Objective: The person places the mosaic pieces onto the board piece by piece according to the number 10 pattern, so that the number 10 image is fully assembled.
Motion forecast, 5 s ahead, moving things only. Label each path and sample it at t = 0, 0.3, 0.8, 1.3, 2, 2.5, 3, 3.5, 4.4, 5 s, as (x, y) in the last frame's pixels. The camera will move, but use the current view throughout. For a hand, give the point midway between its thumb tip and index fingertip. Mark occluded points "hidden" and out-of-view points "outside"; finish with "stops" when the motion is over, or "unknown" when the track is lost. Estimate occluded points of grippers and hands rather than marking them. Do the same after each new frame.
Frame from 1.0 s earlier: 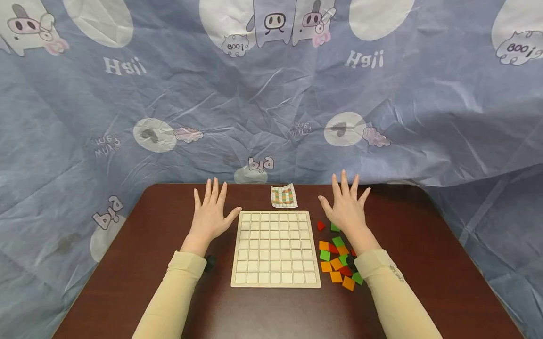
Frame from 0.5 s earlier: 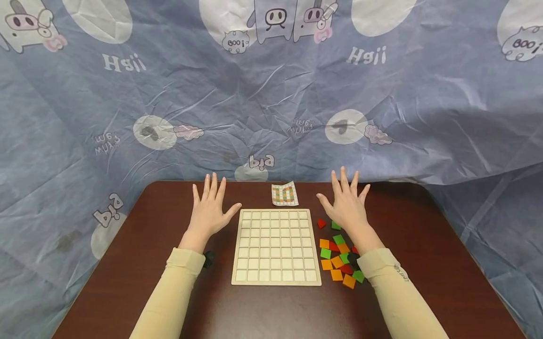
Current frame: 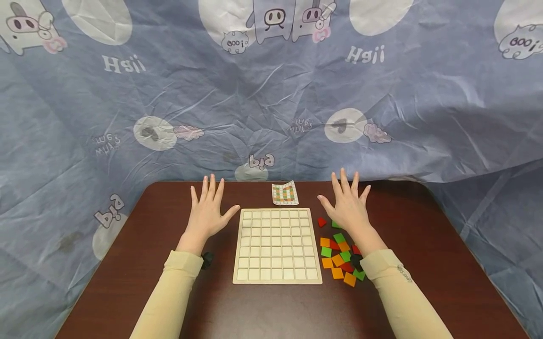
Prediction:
green square tile: (335, 224) (335, 224) (335, 224) (335, 224) (335, 224) (336, 222) (336, 223) (337, 225) (299, 211) (256, 219)

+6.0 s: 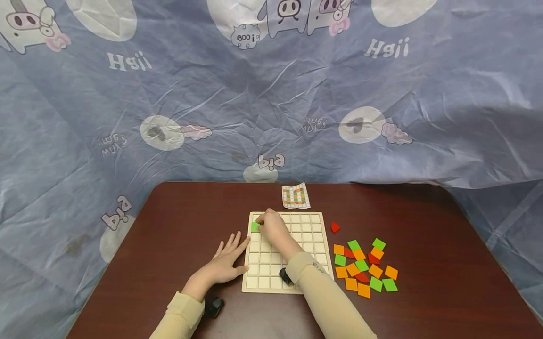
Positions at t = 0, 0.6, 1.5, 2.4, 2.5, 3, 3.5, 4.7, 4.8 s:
green square tile: (354, 246) (354, 246) (354, 246) (355, 246) (355, 245) (356, 248) (343, 233) (273, 222) (270, 222)
right hand: (262, 226) (266, 224) (348, 228) (357, 247) (357, 247) (359, 248) (344, 237) (278, 222) (275, 222)

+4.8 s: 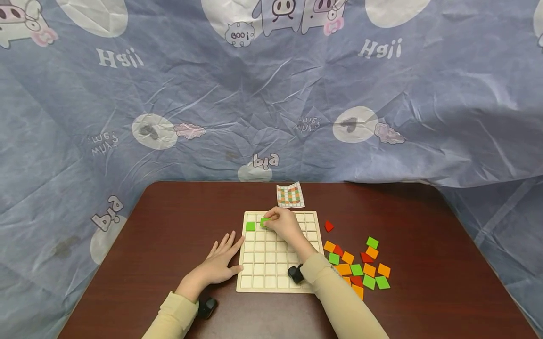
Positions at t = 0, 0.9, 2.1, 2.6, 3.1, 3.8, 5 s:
green square tile: (372, 243) (372, 243) (372, 243) (372, 241) (372, 242) (364, 236) (272, 225)
right hand: (269, 221) (267, 226) (363, 227) (376, 239) (377, 243) (367, 240) (279, 226)

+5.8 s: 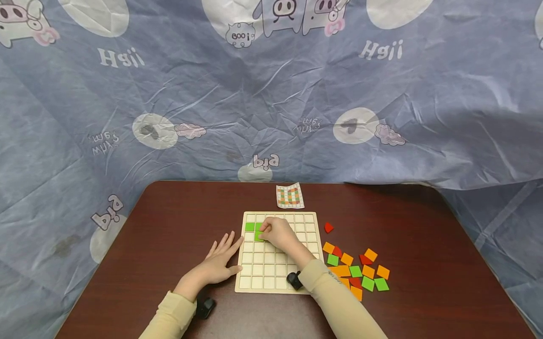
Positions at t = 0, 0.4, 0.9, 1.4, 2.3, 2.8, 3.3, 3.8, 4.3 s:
orange square tile: (328, 248) (328, 248) (328, 248) (328, 248) (328, 248) (328, 247) (329, 247) (330, 242) (301, 233)
right hand: (265, 235) (265, 236) (267, 236) (288, 224) (337, 239) (334, 247) (333, 249) (334, 245) (306, 234)

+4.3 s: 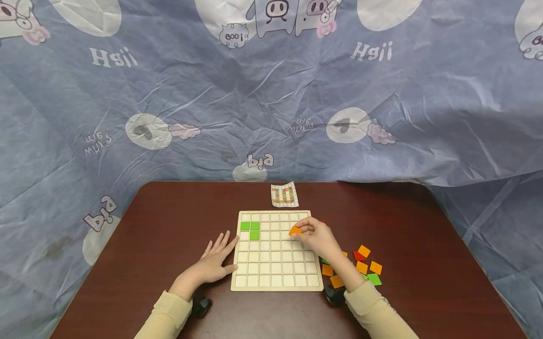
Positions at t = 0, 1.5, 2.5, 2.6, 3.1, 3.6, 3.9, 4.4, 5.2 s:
orange square tile: (295, 231) (253, 245) stops
orange square tile: (364, 251) (364, 251) (364, 251) (364, 251) (364, 251) (364, 251) (363, 251) (363, 251) (337, 237)
right hand: (300, 232) (259, 243) (281, 231) (290, 229) (342, 228) (364, 240) (367, 249) (369, 251) (341, 239)

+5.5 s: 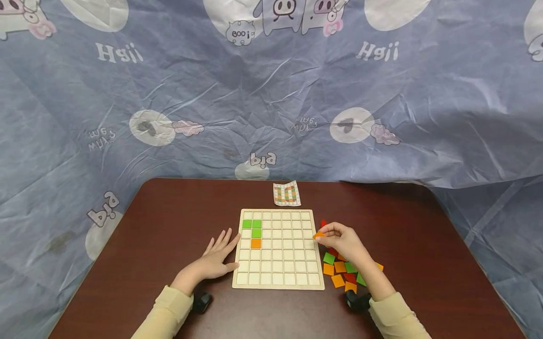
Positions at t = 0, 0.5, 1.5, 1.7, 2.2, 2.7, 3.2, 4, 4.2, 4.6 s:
orange square tile: (319, 235) (290, 240) (256, 253) stops
right hand: (324, 236) (295, 242) (262, 251) (261, 252) (263, 253) (273, 246) (320, 237) (383, 259) (385, 262) (382, 265)

